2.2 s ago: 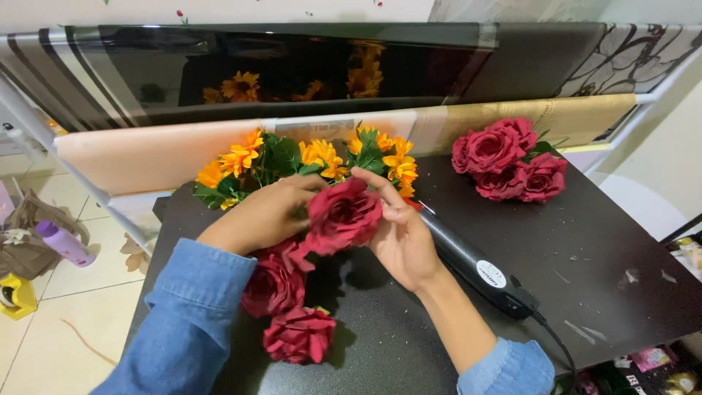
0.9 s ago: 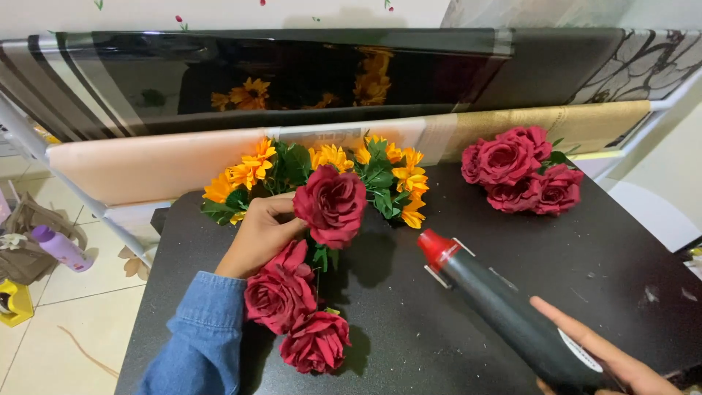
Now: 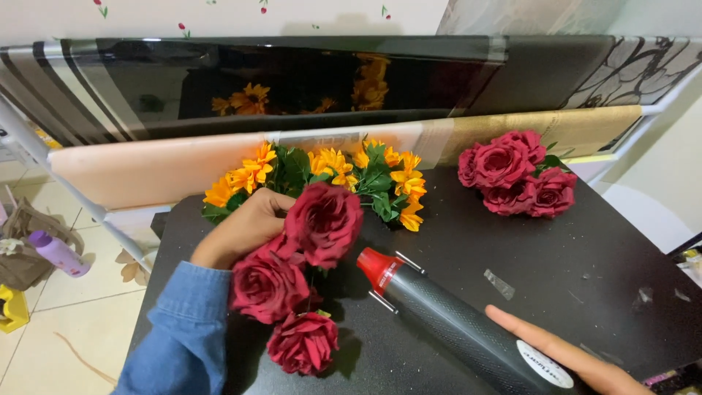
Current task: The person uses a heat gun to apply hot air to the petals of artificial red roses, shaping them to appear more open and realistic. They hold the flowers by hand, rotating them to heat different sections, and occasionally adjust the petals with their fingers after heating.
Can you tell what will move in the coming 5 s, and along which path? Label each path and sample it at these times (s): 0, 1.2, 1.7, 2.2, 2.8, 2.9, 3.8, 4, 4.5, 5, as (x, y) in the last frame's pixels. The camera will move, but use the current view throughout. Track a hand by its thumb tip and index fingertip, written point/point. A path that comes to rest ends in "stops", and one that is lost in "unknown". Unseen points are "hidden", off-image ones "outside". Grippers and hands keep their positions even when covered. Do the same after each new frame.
black heat gun with red nozzle: (466, 331) hidden hidden (443, 331) (461, 347) (462, 359) (488, 342) (495, 324) (480, 328) (445, 341)
bunch of artificial red roses: (298, 279) (307, 264) (314, 272) (283, 297) (288, 304) (291, 302) (309, 305) (310, 291) (297, 281) (298, 285)
left hand: (312, 229)/(325, 223) (347, 226)/(359, 221) (355, 215)/(370, 213) (272, 296)/(281, 241) (265, 248)/(285, 246) (266, 244)/(284, 235) (333, 257)/(328, 257) (330, 239)/(341, 240) (321, 227)/(313, 238) (307, 226)/(285, 225)

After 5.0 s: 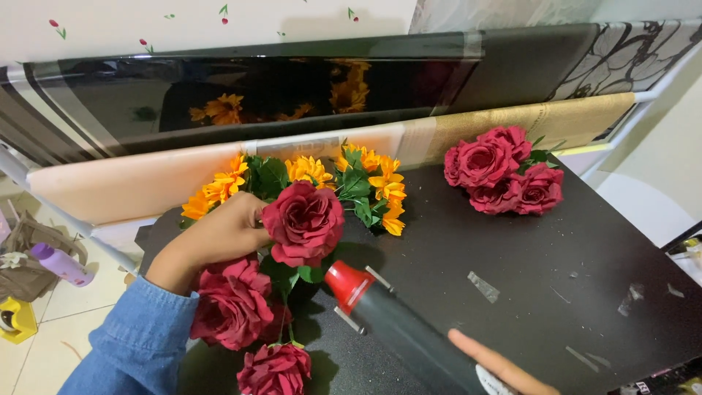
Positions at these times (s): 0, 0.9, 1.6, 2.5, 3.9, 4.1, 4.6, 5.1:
black heat gun with red nozzle: (422, 347) (396, 317) (404, 311) (422, 341) (418, 346) (436, 344) (408, 348) (402, 351)
bunch of artificial red roses: (270, 296) (254, 284) (261, 291) (268, 296) (285, 298) stops
left hand: (279, 236)/(254, 237) (279, 228)/(286, 232) (278, 232)/(278, 237) (286, 238)/(287, 246) (313, 243)/(323, 249) (308, 243)/(317, 249) (308, 246)/(307, 259) (309, 247)/(317, 252)
right hand: outside/(458, 335) (437, 375)/(413, 294) (458, 376)/(422, 292) outside/(452, 325) outside/(448, 335) outside/(467, 334) outside/(444, 336) outside/(435, 336)

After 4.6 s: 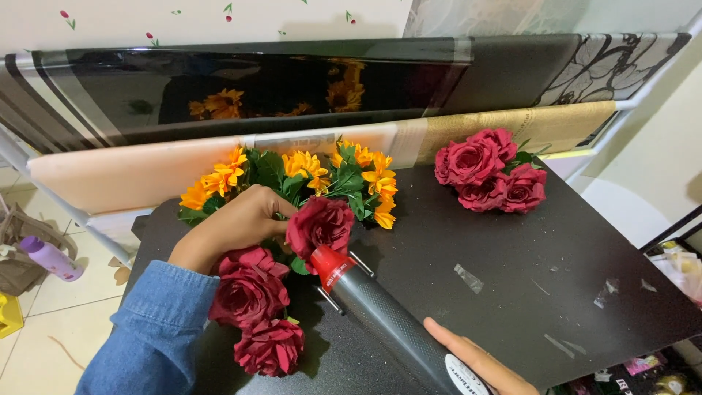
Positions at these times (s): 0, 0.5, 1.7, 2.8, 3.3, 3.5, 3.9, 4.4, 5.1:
black heat gun with red nozzle: (397, 331) (391, 334) (424, 317) (426, 308) (421, 326) (432, 324) (431, 341) (430, 340) (435, 332)
left hand: (304, 234)/(303, 246) (305, 235)/(312, 240) (304, 233)/(311, 238) (302, 232)/(309, 237) (304, 231)/(309, 238) (303, 231)/(308, 240) (293, 230)/(308, 240) (293, 225)/(306, 233) (303, 228)/(309, 234)
right hand: outside/(431, 322) outside/(423, 322) (469, 386)/(441, 301) (476, 375)/(446, 292) outside/(444, 309) (482, 387)/(453, 308) outside/(452, 325) outside/(456, 327) outside/(462, 326)

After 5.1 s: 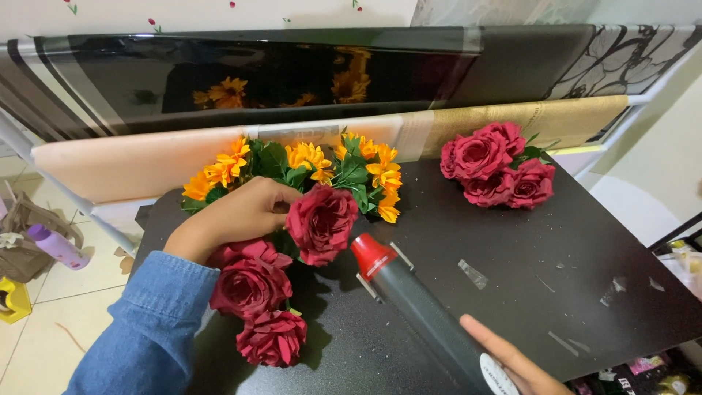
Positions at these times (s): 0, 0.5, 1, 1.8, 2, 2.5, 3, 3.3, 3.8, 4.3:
black heat gun with red nozzle: (439, 327) (465, 250) (451, 246) (446, 248) stops
bunch of artificial red roses: (281, 279) (270, 297) (265, 295) (263, 300) (267, 291) (285, 287) (282, 288) (287, 290) stops
left hand: (306, 220)/(313, 226) (303, 209)/(319, 205) (317, 282)/(309, 256) (282, 231)/(304, 228) (319, 239)/(299, 176) (323, 222)/(333, 202) (321, 239)/(329, 210) (323, 237)/(337, 221) (315, 246)/(330, 226) (318, 247)/(333, 231)
right hand: outside/(466, 321) (481, 308)/(475, 239) (464, 303)/(461, 237) (334, 257)/(337, 255) (337, 232)/(338, 219) (339, 227)/(341, 201) (328, 242)/(332, 202) (328, 262)/(334, 203) (320, 258)/(327, 210) (312, 253)/(322, 211)

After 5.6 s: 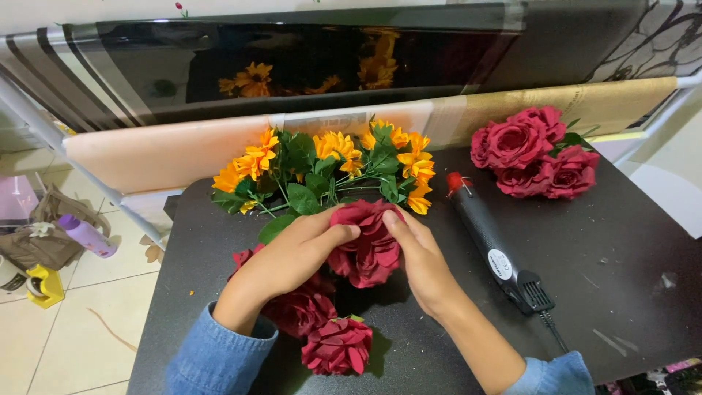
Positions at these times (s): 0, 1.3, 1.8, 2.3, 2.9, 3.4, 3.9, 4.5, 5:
bunch of artificial red roses: (329, 290) (314, 288) (299, 289) (304, 283) (301, 283) (305, 283) stops
left hand: (365, 227)/(372, 216) (335, 204)/(353, 208) (308, 218)/(332, 216) (307, 216)/(334, 204) (301, 222)/(329, 212) (291, 214)/(323, 210) (283, 211)/(318, 204) stops
right hand: (386, 216)/(362, 203) (368, 238)/(359, 208) (379, 229)/(375, 223) (367, 236)/(361, 219) (373, 225)/(359, 219) (376, 223)/(366, 217) stops

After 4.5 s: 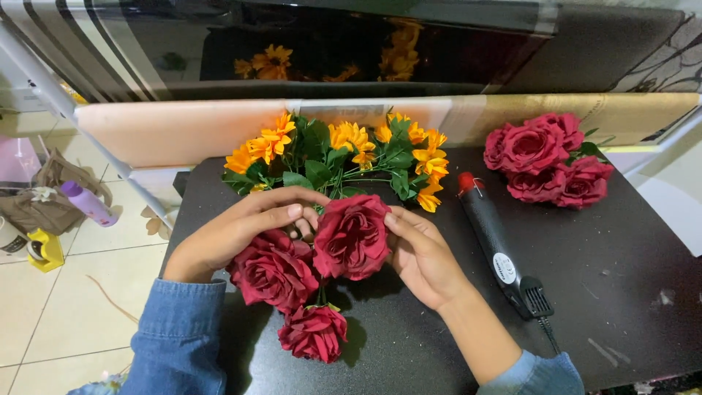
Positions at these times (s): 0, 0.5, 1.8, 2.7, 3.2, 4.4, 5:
bunch of artificial red roses: (313, 276) (314, 275) (318, 271) (323, 267) (323, 269) (319, 254) (334, 243)
left hand: (303, 208)/(333, 202) (301, 205)/(331, 200) (351, 222)/(368, 199) (355, 212)/(371, 201) (336, 206)/(367, 195) (332, 182)/(357, 175) (270, 262)/(282, 232)
right hand: (387, 220)/(372, 208) (389, 219)/(373, 209) (388, 219)/(379, 215) (394, 218)/(387, 210) (391, 216)/(365, 216) (340, 300)/(325, 272) (367, 253)/(350, 253)

